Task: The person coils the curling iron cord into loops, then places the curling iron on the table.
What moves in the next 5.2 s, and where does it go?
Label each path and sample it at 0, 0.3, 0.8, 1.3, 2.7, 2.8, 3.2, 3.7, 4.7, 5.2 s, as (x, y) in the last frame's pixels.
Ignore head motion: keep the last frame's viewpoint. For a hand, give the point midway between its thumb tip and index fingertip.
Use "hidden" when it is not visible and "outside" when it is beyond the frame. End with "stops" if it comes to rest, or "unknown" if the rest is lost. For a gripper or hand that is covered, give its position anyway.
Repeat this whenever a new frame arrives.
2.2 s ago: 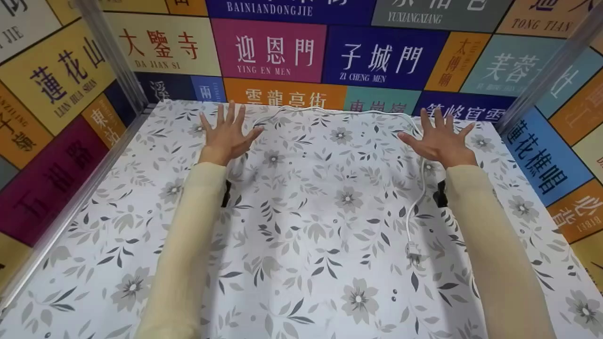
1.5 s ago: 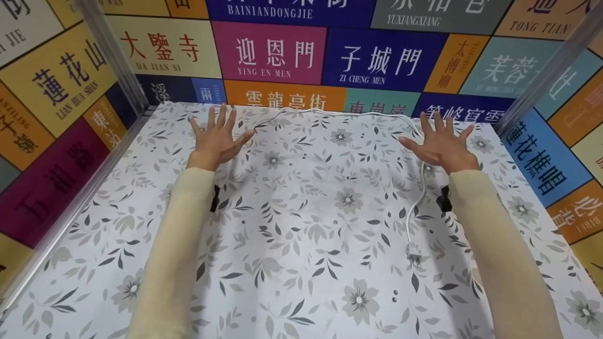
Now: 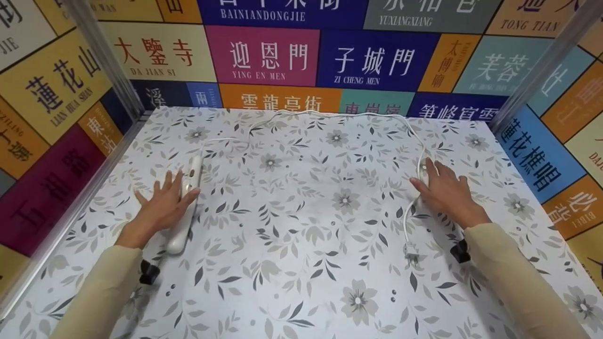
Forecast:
white curling iron with cord: (188, 200) (188, 200) (187, 200) (187, 201) (200, 184) (199, 185) (199, 184) (208, 183) (223, 184) (240, 185)
left hand: (197, 175) (194, 183) (195, 190) (195, 200) (202, 186) (202, 186) (198, 187) (209, 185) (225, 188) (241, 186)
right hand: (424, 163) (422, 174) (414, 193) (420, 192) (426, 164) (424, 165) (421, 169) (392, 166) (301, 171) (286, 195)

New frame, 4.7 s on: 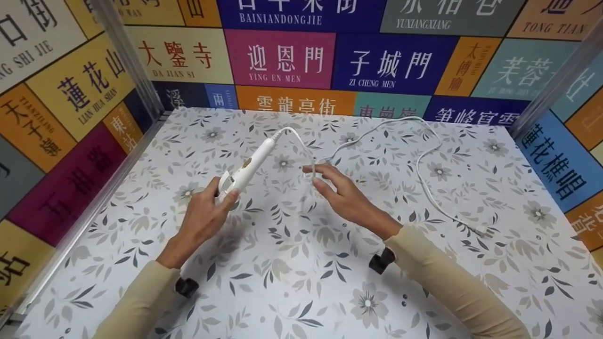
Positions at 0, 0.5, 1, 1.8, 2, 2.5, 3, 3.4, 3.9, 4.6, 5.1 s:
white curling iron with cord: (237, 183) (255, 184) (268, 200) (276, 203) (274, 200) (270, 192) (264, 187) (266, 192) (275, 205) (281, 207) (278, 194)
left hand: (240, 187) (255, 185) (265, 202) (271, 205) (268, 201) (266, 189) (258, 185) (261, 190) (269, 201) (277, 202) (274, 191)
right hand: (314, 172) (299, 195) (310, 189) (311, 177) (312, 178) (315, 177) (320, 182) (328, 184) (328, 178) (312, 174) (311, 170)

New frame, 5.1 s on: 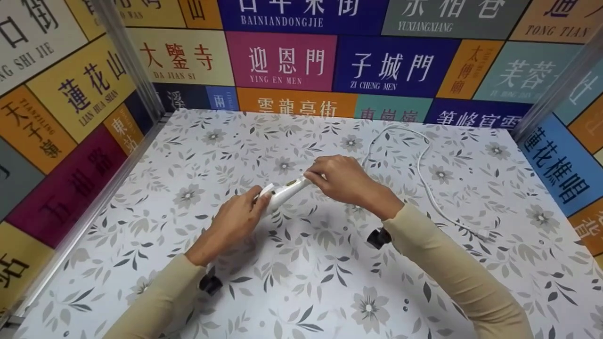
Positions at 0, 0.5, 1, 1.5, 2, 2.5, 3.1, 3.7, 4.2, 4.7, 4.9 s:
white curling iron with cord: (278, 197) (272, 191) (271, 193) (272, 200) (279, 213) (283, 221) (277, 208) (269, 193) (264, 191) (271, 194) (275, 201)
left hand: (274, 194) (267, 188) (265, 190) (267, 197) (271, 210) (279, 215) (272, 204) (262, 191) (260, 188) (265, 195) (270, 200)
right hand: (311, 174) (322, 179) (326, 186) (328, 189) (325, 186) (317, 190) (306, 186) (310, 183) (319, 188) (333, 187) (330, 181)

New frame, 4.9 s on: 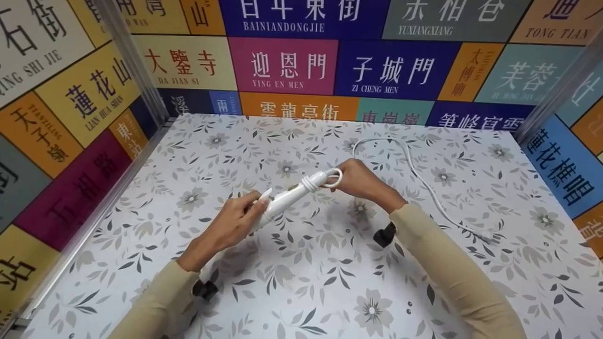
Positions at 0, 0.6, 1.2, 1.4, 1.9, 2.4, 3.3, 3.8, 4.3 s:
white curling iron with cord: (278, 203) (289, 222) (282, 203) (279, 199) (275, 196) (273, 195) (279, 213) (287, 224) (291, 226)
left hand: (272, 203) (282, 218) (279, 201) (273, 197) (270, 194) (268, 192) (273, 209) (278, 220) (285, 221)
right hand: (332, 184) (317, 185) (312, 183) (312, 181) (318, 187) (321, 192) (332, 194) (326, 196) (319, 198)

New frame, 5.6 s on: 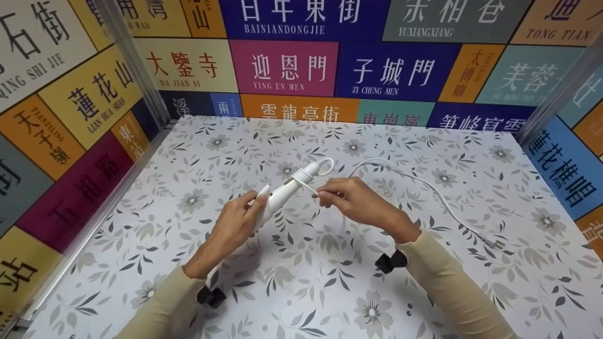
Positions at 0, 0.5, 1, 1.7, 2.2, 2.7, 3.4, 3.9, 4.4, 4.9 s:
white curling iron with cord: (277, 198) (280, 203) (286, 219) (295, 234) (282, 205) (278, 171) (286, 153) (300, 180) (311, 203) (313, 203)
left hand: (271, 197) (274, 202) (282, 216) (288, 230) (276, 203) (272, 168) (281, 149) (293, 177) (304, 198) (308, 198)
right hand: (323, 196) (320, 200) (333, 197) (324, 195) (318, 193) (326, 183) (351, 173) (350, 169) (346, 173) (342, 178)

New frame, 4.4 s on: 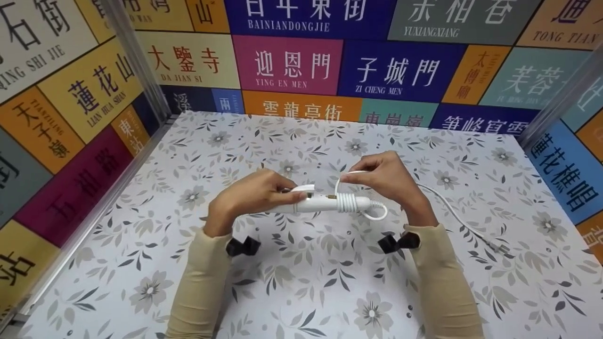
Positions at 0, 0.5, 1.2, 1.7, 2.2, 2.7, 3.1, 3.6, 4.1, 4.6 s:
white curling iron with cord: (313, 202) (315, 202) (306, 172) (300, 158) (302, 156) (316, 177) (321, 186) (324, 204) (324, 195) (324, 191)
left hand: (306, 198) (310, 197) (302, 168) (297, 150) (298, 150) (311, 171) (315, 181) (319, 197) (321, 190) (320, 189)
right hand: (349, 173) (345, 178) (342, 165) (347, 166) (359, 163) (364, 164) (367, 167) (357, 171) (351, 170) (352, 164)

